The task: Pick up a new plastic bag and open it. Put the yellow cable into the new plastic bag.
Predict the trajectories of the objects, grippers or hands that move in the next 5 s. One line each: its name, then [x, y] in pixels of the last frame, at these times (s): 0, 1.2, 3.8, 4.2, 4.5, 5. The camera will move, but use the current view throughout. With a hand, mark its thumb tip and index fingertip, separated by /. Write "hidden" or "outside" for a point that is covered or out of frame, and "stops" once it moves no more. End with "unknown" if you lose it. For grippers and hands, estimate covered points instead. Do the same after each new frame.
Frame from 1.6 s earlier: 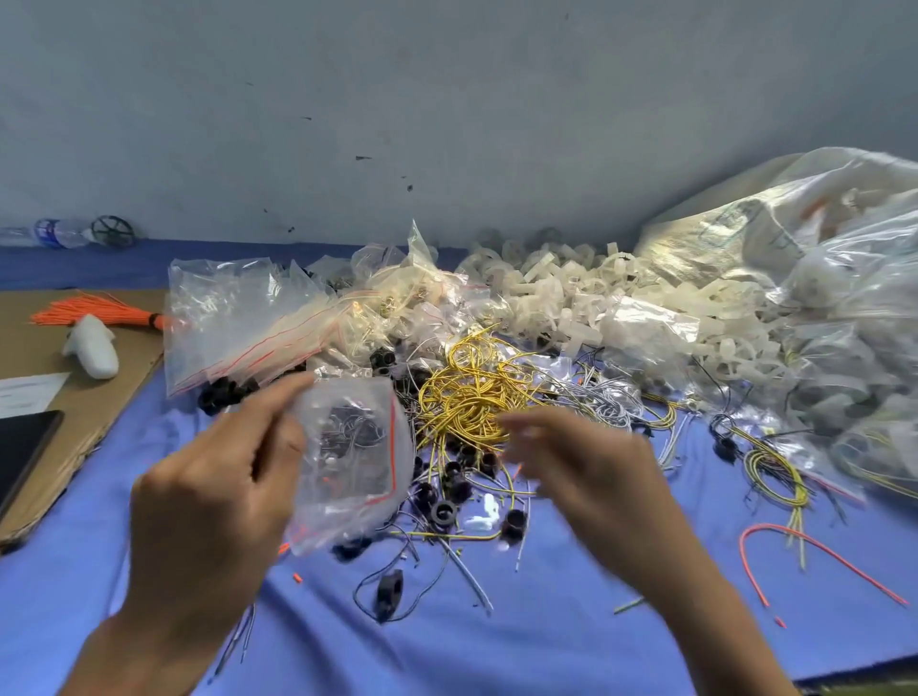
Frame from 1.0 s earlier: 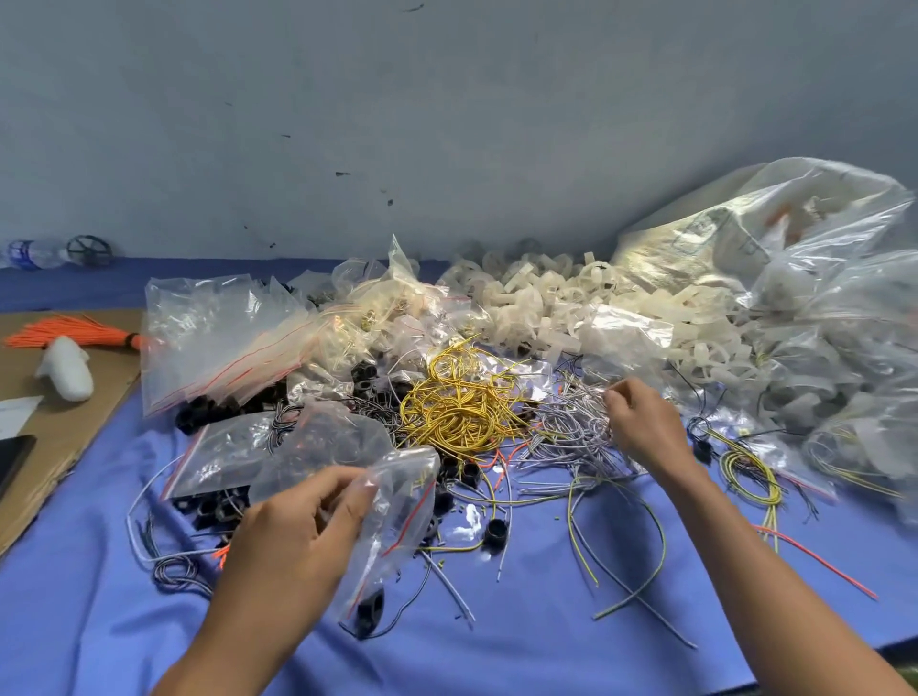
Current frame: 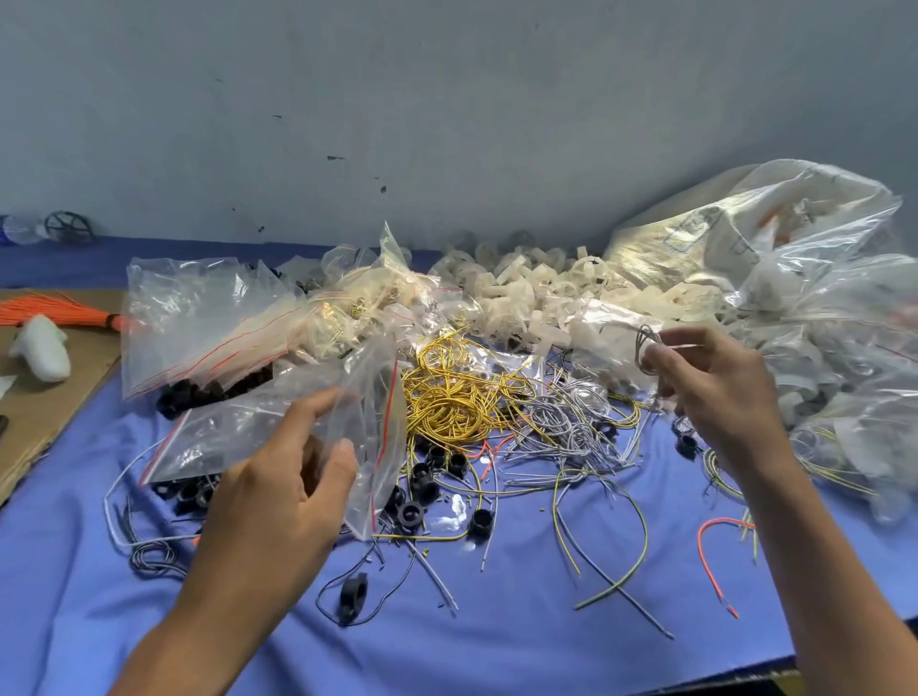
clear zip bag with red stripe: [337, 433] [392, 496] hidden hidden [411, 584] [406, 569]
coiled gray cable: [648, 352] hidden hidden hidden [346, 554] [352, 535]
left hand: [350, 447]/[351, 401] [428, 520]/[470, 465] unknown

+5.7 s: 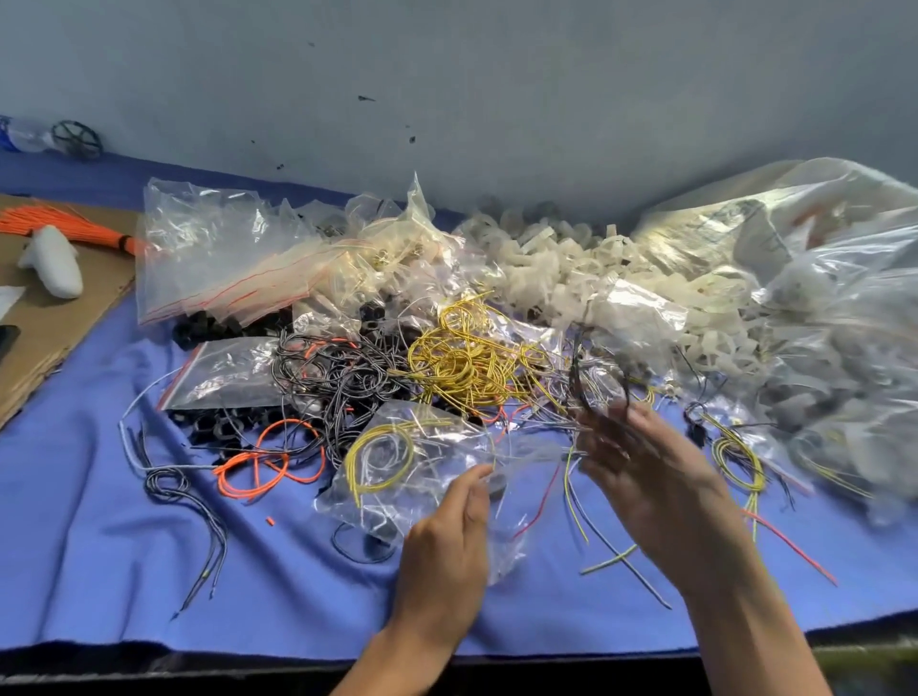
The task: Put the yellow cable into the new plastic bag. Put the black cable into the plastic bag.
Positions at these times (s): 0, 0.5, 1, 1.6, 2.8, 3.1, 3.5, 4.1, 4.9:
clear zip bag with red stripe: [435, 481] [448, 481] [429, 472] [433, 480] [377, 376] [390, 401] [399, 406] [434, 424] [434, 427]
coiled gray cable: [384, 462] [389, 466] [377, 464] [378, 465] hidden hidden [341, 414] [378, 440] [380, 440]
coiled yellow cable: [382, 456] [387, 460] [374, 458] [377, 459] [318, 364] [325, 386] [337, 401] [376, 431] [377, 432]
coiled black cable: [600, 380] [528, 558] [445, 466] [437, 457] [381, 361] [389, 383] [401, 391] [432, 406] [435, 412]
black plastic ring: hidden hidden hidden hidden [482, 440] [448, 454] hidden hidden hidden
left hand: [486, 491]/[500, 463] [522, 524]/[527, 484] [500, 514]/[507, 465] [467, 493]/[479, 461] [434, 399]/[459, 363] [449, 496]/[475, 405] [449, 497]/[469, 404] [474, 442]/[496, 409] [455, 486]/[476, 441]
right hand: [629, 416]/[608, 407] [516, 523]/[506, 533] [448, 481]/[445, 458] [485, 432]/[473, 420] [492, 450]/[477, 444] [440, 459]/[424, 458] [457, 449]/[436, 464] [504, 470]/[496, 454] [501, 459]/[504, 452]

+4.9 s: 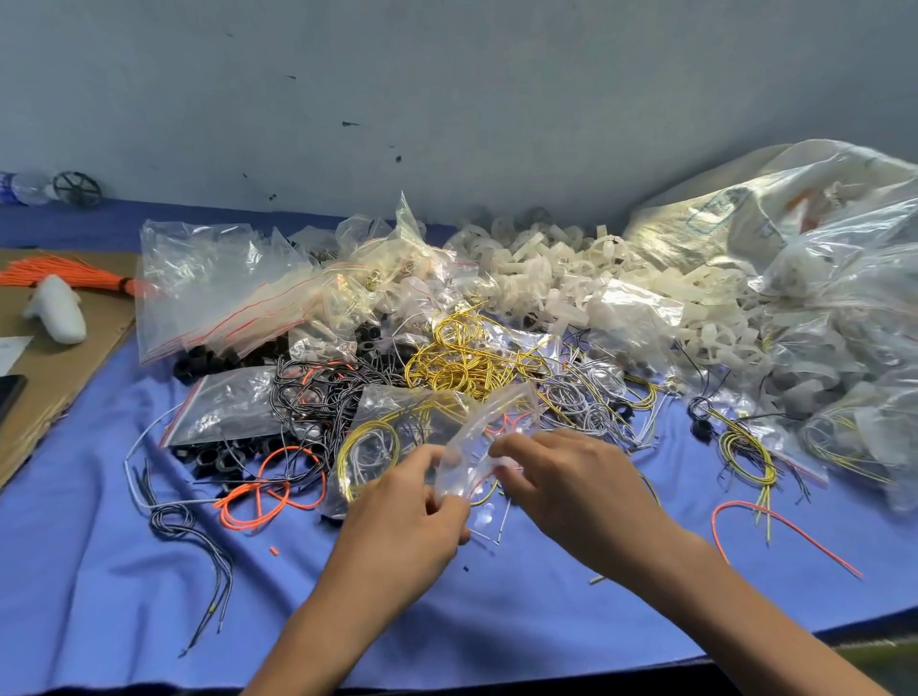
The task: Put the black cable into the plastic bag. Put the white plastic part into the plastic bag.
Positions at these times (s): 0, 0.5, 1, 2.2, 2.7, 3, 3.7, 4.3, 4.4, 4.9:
clear zip bag with red stripe: [427, 445] [427, 451] hidden hidden [432, 450] [436, 455] [427, 468] [429, 474] [425, 474] [392, 482]
coiled yellow cable: [370, 455] [375, 452] hidden hidden [375, 453] [374, 456] [372, 457] [368, 461] [367, 461] [333, 474]
coiled black cable: [426, 431] [425, 435] hidden hidden [428, 436] [428, 438] [428, 453] [425, 453] [424, 453] hidden
black plastic ring: hidden hidden hidden hidden hidden hidden [413, 523] [407, 522] [405, 521] [372, 501]
white plastic wheel part: hidden hidden hidden hidden [605, 441] [536, 489] [523, 498] [469, 494] [456, 490] [406, 492]
left hand: [451, 503]/[469, 456] [460, 479]/[460, 479] unknown
right hand: [497, 473]/[500, 465] [563, 355]/[557, 344] unknown

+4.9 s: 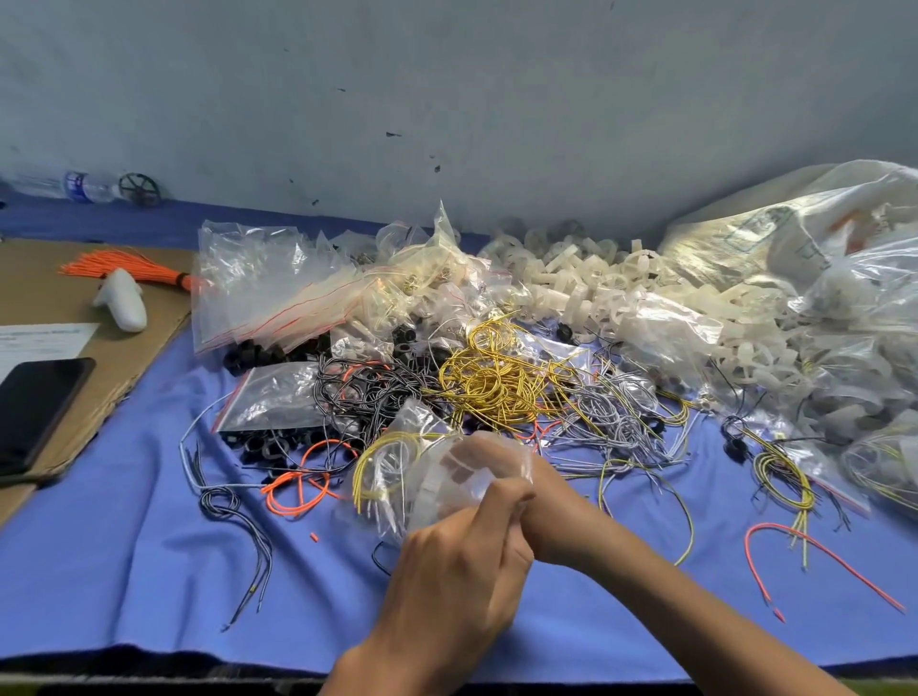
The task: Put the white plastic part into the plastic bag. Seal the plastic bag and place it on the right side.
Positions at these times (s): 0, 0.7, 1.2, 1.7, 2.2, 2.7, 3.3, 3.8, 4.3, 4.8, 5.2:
clear zip bag with red stripe: [435, 476] [416, 340] [371, 438] [413, 416] [409, 359] [392, 341] [430, 394] [406, 423] [396, 418] [484, 408] [510, 407]
black plastic ring: [419, 492] [372, 451] hidden hidden hidden hidden hidden hidden hidden [481, 516] [484, 491]
white plastic wheel part: [445, 488] [406, 387] [344, 482] [363, 475] [380, 376] [366, 358] [377, 423] [387, 478] [374, 470] [479, 460] [496, 444]
small clear packet of hardware: hidden hidden hidden hidden [432, 291] [431, 294] [601, 282] [427, 401] [398, 441] [514, 443] [536, 439]
left hand: [528, 531]/[543, 494] [341, 218]/[379, 197] [363, 433]/[394, 379] [387, 397]/[397, 362] [386, 370]/[382, 324] [366, 356]/[370, 322] [407, 375]/[416, 338] [393, 355]/[411, 335] [366, 368]/[390, 318] [393, 352]/[386, 326] [448, 348]/[447, 337]
right hand: [470, 495]/[448, 471] [485, 297]/[457, 215] [415, 406]/[393, 333] [482, 421]/[426, 322] [436, 283]/[423, 272] [434, 270]/[420, 266] [589, 281]/[587, 250] [462, 421]/[405, 348] [475, 312]/[454, 315] [558, 300]/[543, 289] [595, 316]/[577, 306]

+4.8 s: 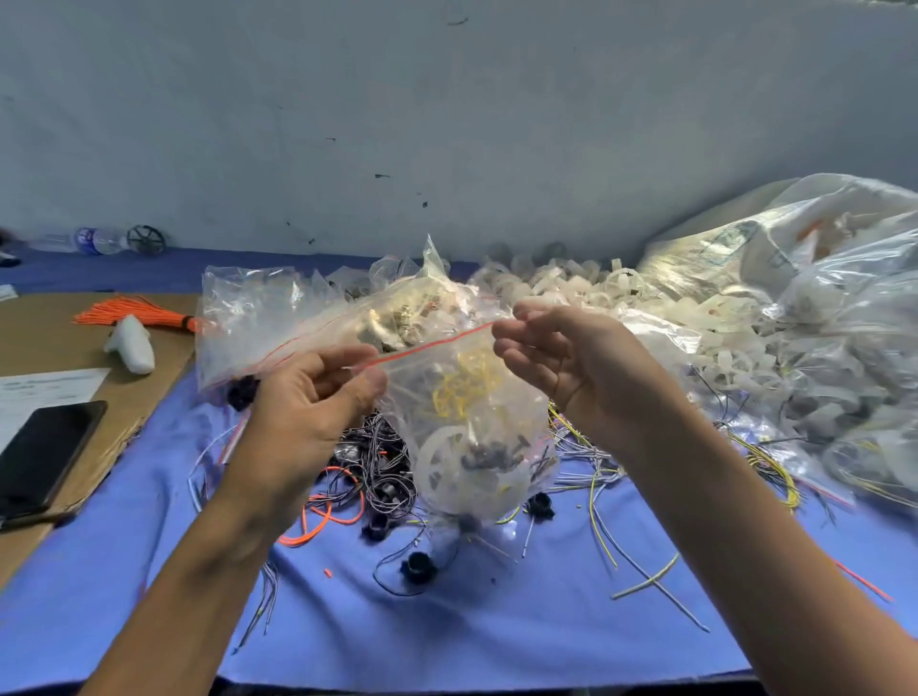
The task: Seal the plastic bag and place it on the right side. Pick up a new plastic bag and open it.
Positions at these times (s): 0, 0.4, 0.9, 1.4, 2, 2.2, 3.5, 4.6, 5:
clear zip bag with red stripe: [466, 423] [492, 419] [488, 421] [478, 428] [489, 429] [496, 428] [624, 438] hidden hidden
black plastic ring: [468, 522] [472, 502] [456, 504] [455, 505] [453, 506] [458, 507] [546, 535] hidden hidden
white plastic wheel part: [463, 471] [481, 457] [475, 459] [476, 463] [479, 465] [481, 464] [576, 487] hidden hidden
small clear packet of hardware: [495, 453] [518, 450] [506, 458] [510, 462] [519, 469] [520, 471] [613, 483] hidden hidden
clear zip bag with red stripe: hidden hidden hidden hidden hidden hidden hidden [264, 321] [287, 327]
left hand: [381, 377]/[374, 354] [432, 371]/[431, 360] [426, 364]/[424, 367] [438, 370]/[438, 370] [430, 373]/[426, 378] [428, 374]/[423, 376] [498, 419]/[517, 422] unknown
right hand: [527, 322]/[512, 313] [564, 334]/[547, 326] [561, 326]/[564, 304] [435, 368]/[443, 365] [506, 373]/[508, 372] [546, 375]/[551, 372] [639, 444]/[603, 452] unknown

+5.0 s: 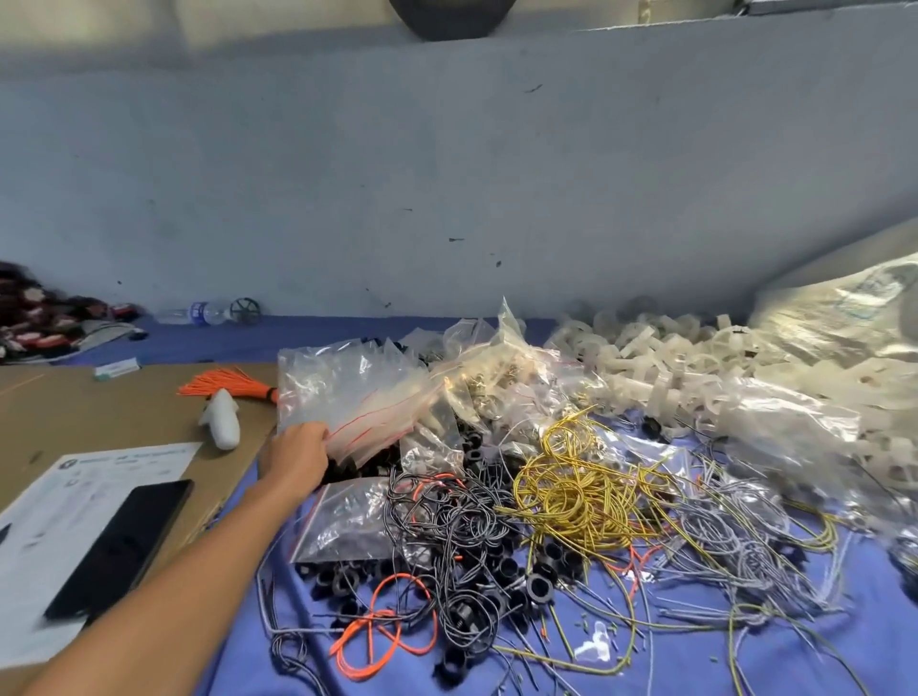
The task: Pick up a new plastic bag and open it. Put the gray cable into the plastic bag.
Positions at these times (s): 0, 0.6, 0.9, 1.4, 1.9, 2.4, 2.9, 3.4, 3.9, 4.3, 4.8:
clear zip bag with red stripe: [359, 409] [402, 430] [433, 445] [496, 547] [522, 513] [503, 504] [513, 496] [523, 496] [529, 503] [520, 508] [537, 521]
coiled gray cable: hidden hidden hidden hidden hidden [752, 522] [748, 513] [760, 519] [770, 482] [785, 440] [602, 596]

